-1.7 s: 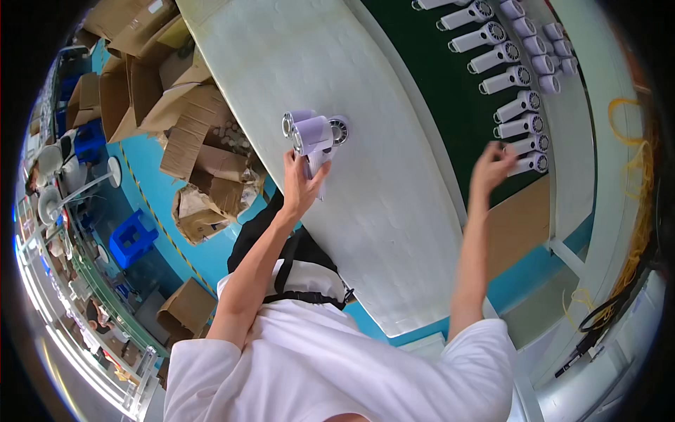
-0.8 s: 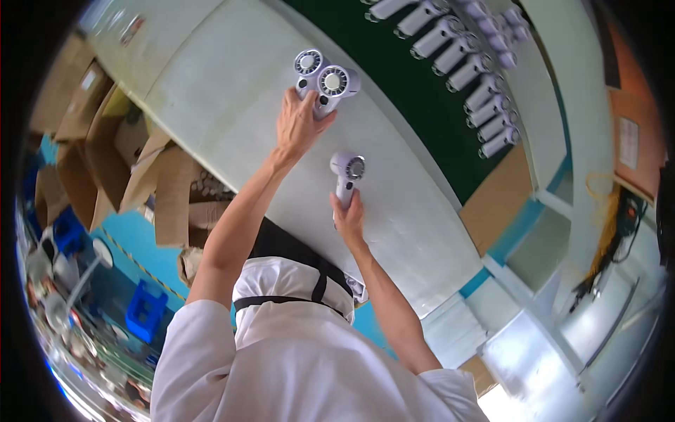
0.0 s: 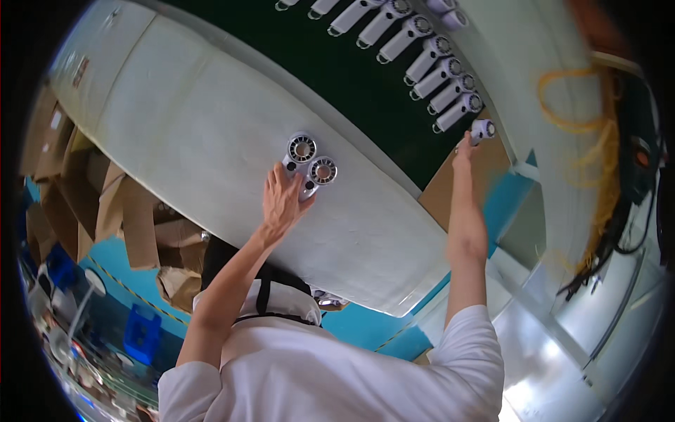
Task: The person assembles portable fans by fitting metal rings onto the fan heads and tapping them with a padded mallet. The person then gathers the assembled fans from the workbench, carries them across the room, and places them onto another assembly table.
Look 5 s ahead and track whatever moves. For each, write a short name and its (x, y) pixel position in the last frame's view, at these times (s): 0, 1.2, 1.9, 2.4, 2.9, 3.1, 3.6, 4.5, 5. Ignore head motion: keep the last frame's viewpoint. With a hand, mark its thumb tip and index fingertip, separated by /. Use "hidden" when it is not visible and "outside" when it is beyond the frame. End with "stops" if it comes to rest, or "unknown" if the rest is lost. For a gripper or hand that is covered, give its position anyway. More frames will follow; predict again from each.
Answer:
pair of lavender handheld fans: (308, 168) (357, 186) (464, 125) (486, 141) stops
left hand: (310, 193)/(300, 176) (191, 224)/(188, 218) (208, 333)/(209, 334) (269, 322)/(272, 323) outside outside outside outside outside
right hand: (465, 128)/(472, 138) (328, 198)/(353, 191) (453, 122)/(454, 131) (369, 158)/(371, 150) outside outside unknown

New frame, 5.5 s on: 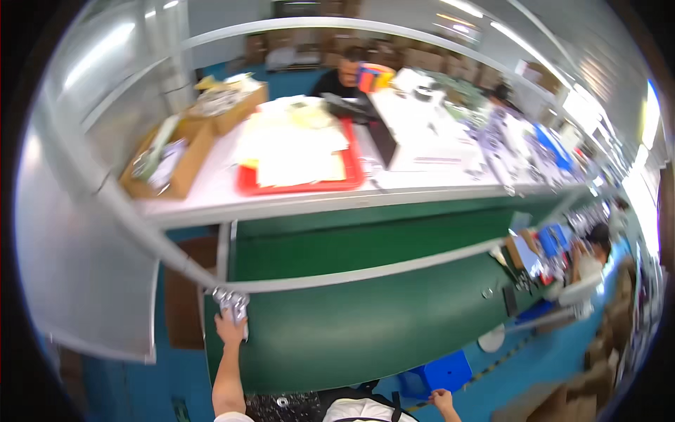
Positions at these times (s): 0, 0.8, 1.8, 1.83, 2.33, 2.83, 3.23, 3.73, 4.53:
pair of lavender handheld fans: (232, 307) hidden outside outside hidden hidden hidden hidden hidden
left hand: (244, 320)/(225, 310) (317, 339)/(304, 325) outside outside unknown
right hand: (431, 392)/(429, 392) outside outside outside outside unknown

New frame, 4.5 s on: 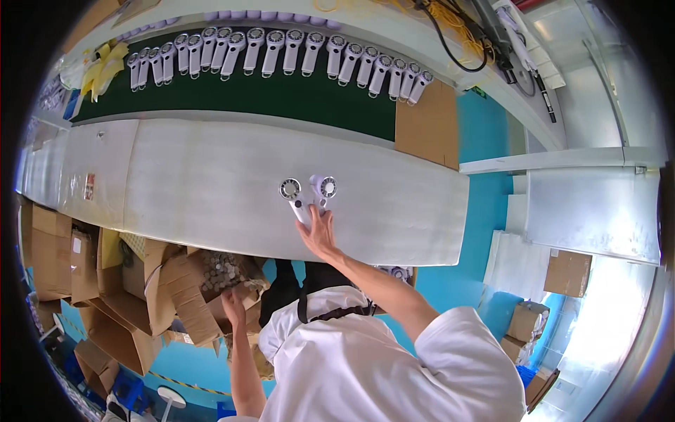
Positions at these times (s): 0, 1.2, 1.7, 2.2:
left hand: (233, 287)/(232, 290) (348, 348)/(345, 348) (357, 321)/(357, 320) (354, 326)/(355, 320)
right hand: (299, 224)/(310, 206) (368, 175)/(365, 171) (363, 147)/(364, 143) (228, 268)/(230, 264)

